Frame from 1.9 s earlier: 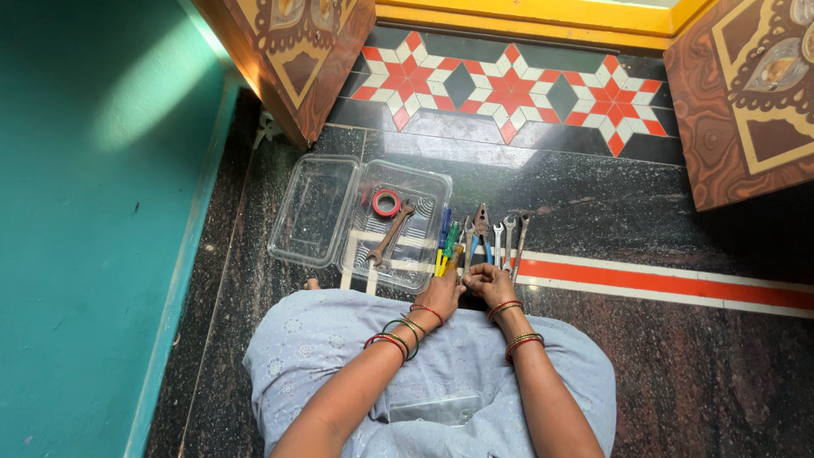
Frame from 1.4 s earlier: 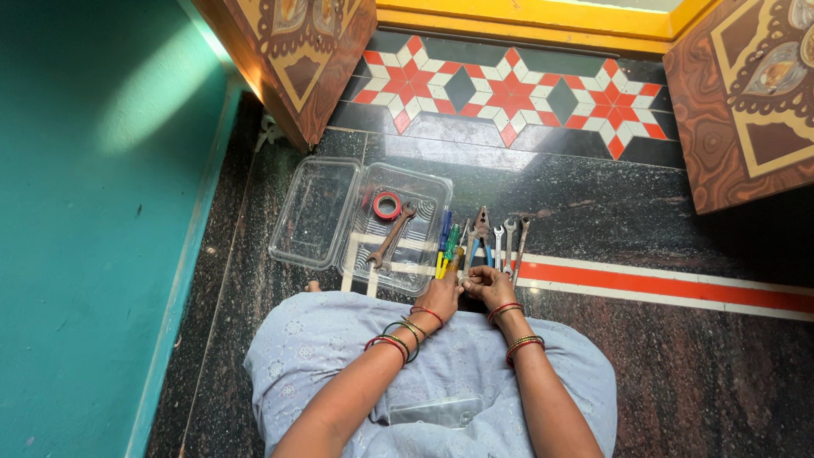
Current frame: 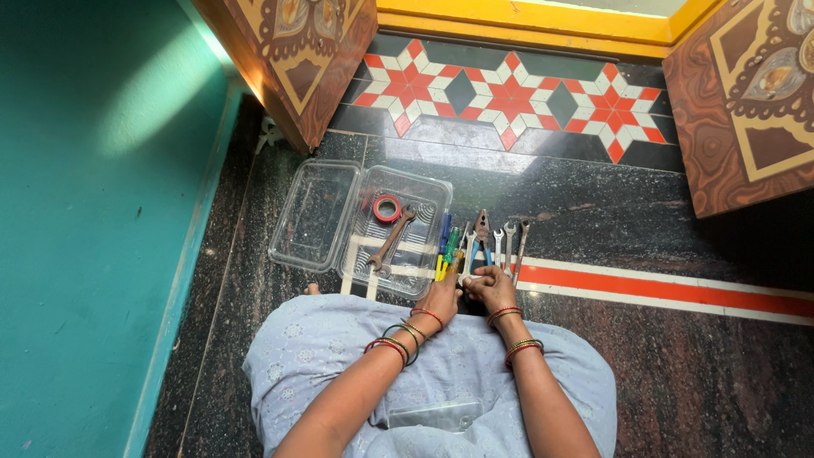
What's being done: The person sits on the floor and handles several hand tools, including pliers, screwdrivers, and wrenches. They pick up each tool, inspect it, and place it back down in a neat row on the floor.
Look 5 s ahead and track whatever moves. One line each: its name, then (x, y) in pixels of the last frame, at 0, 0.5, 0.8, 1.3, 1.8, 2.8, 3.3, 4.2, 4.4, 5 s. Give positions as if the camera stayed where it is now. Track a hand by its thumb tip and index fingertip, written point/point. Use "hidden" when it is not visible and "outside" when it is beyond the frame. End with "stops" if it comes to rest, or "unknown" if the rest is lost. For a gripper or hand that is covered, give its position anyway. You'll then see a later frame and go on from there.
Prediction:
rusty brown wrench: (392, 238) (392, 238) (392, 238) (398, 230) (441, 225) (475, 254) (476, 253) (475, 248) stops
silver open-ended wrench: (468, 257) (467, 239) (469, 228) stops
left hand: (459, 291)/(455, 279) (461, 297)/(459, 284) (468, 293)/(472, 281) (388, 241)/(382, 236) (440, 251)/(429, 245) (464, 284)/(462, 275) (465, 284)/(461, 275) (457, 289)/(459, 277) (459, 288)/(459, 272) (463, 286)/(458, 281)
right hand: (468, 281)/(476, 273) (468, 284)/(470, 262) (468, 278)/(479, 254) (467, 277)/(471, 263) (478, 263)/(468, 260) (466, 274)/(464, 263) stops

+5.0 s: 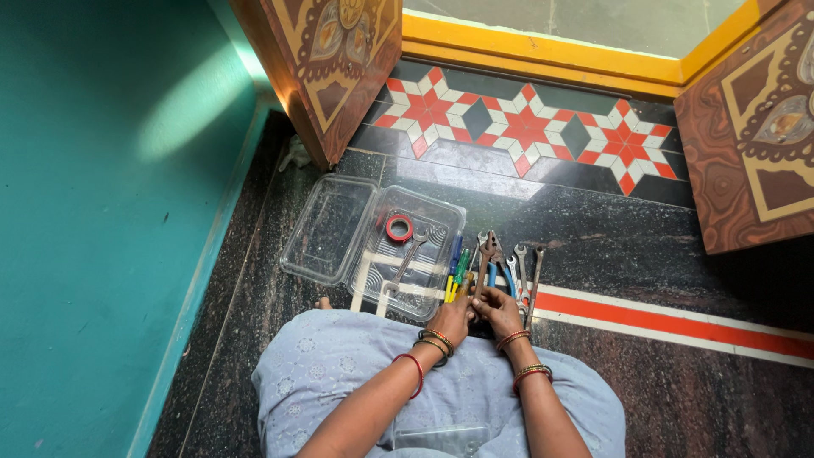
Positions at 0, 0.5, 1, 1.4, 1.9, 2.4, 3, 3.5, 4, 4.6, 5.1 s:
right hand: (475, 301)/(473, 290) (474, 302)/(472, 290) (474, 303)/(473, 290) (474, 303)/(477, 285) (474, 299)/(483, 277) (477, 296)/(482, 277) (477, 294)/(485, 278) (475, 294)/(480, 288) stops

